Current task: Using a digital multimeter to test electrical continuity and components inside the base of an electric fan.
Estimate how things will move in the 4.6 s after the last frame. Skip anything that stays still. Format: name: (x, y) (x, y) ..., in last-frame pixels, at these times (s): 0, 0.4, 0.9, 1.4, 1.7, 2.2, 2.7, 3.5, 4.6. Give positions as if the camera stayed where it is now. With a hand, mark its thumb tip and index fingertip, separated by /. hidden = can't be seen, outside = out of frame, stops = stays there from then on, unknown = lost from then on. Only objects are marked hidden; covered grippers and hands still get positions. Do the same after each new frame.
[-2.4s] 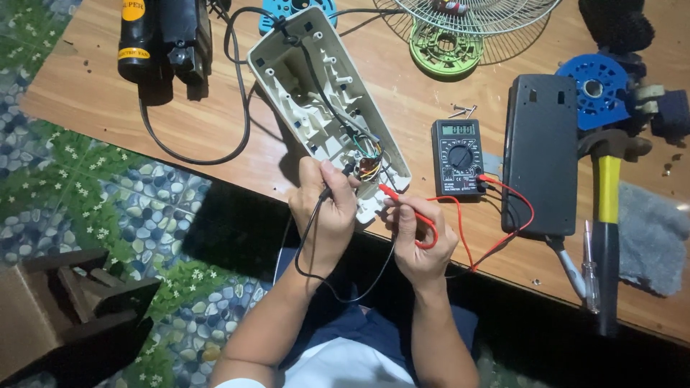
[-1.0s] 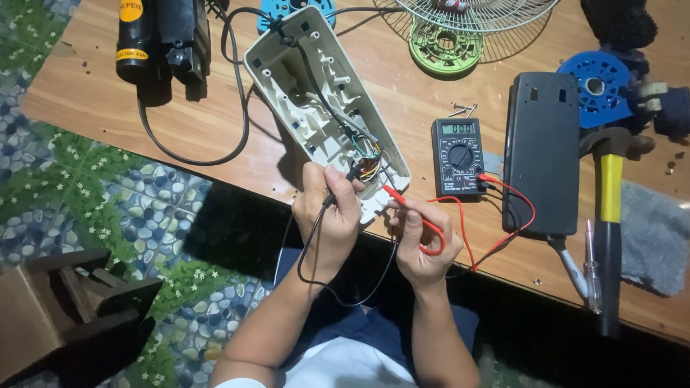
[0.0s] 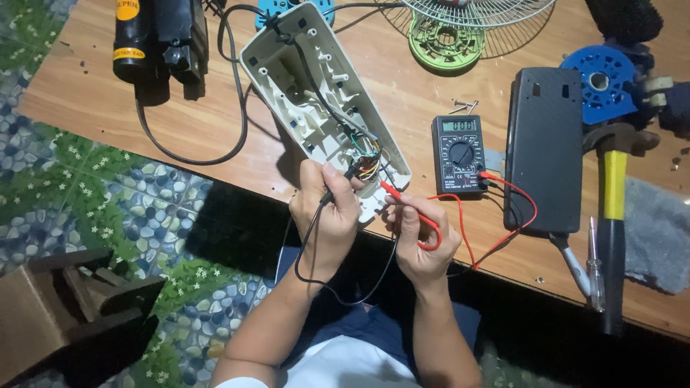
left hand: (328, 164)/(343, 184) (328, 165)/(343, 184) (342, 161)/(354, 180) stops

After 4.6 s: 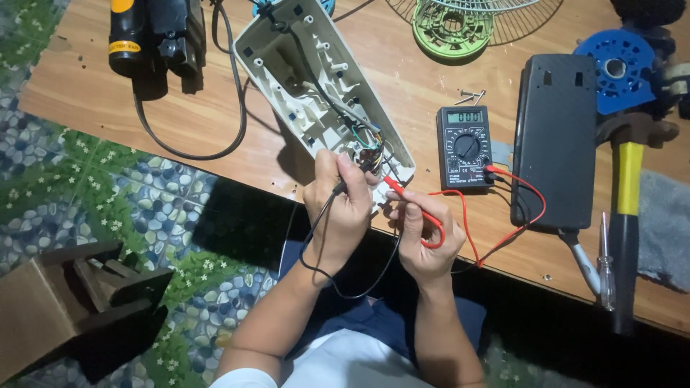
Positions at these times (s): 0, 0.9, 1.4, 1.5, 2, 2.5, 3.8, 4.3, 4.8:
black multimeter probe: (349, 178) (342, 186) (336, 192) (336, 192) (334, 190) (335, 191) (341, 184) stops
red multimeter probe: (406, 195) (406, 194) (403, 194) (405, 194) (407, 194) (406, 191) (404, 181) stops
left hand: (344, 155)/(357, 176) (332, 165)/(345, 187) (326, 171)/(341, 188) (327, 171)/(340, 188) (325, 169)/(339, 186) (325, 169)/(339, 186) (332, 163)/(345, 180) stops
right hand: (411, 202)/(403, 193) (410, 201)/(403, 192) (409, 200)/(401, 193) (409, 200)/(400, 193) (411, 201)/(404, 192) (408, 204)/(401, 193) (410, 195)/(403, 183) stops

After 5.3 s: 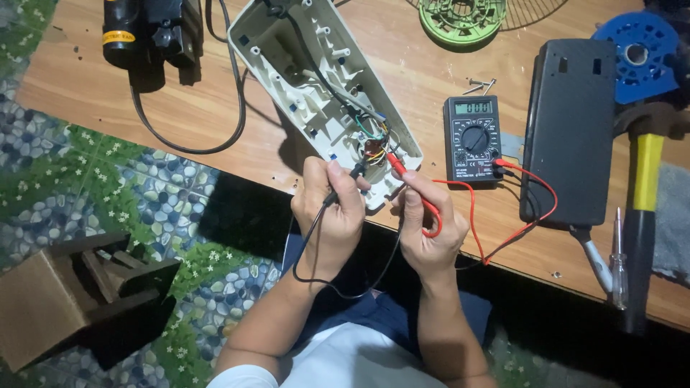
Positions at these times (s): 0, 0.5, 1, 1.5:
black multimeter probe: (343, 184) (341, 180) (349, 167) (346, 180)
red multimeter probe: (406, 177) (411, 175) (412, 149) (416, 152)
left hand: (333, 161)/(347, 181) (332, 160)/(345, 180) (350, 144)/(355, 176) (337, 154)/(343, 178)
right hand: (413, 192)/(407, 178) (415, 186)/(409, 174) (398, 148)/(405, 145) (418, 150)/(406, 146)

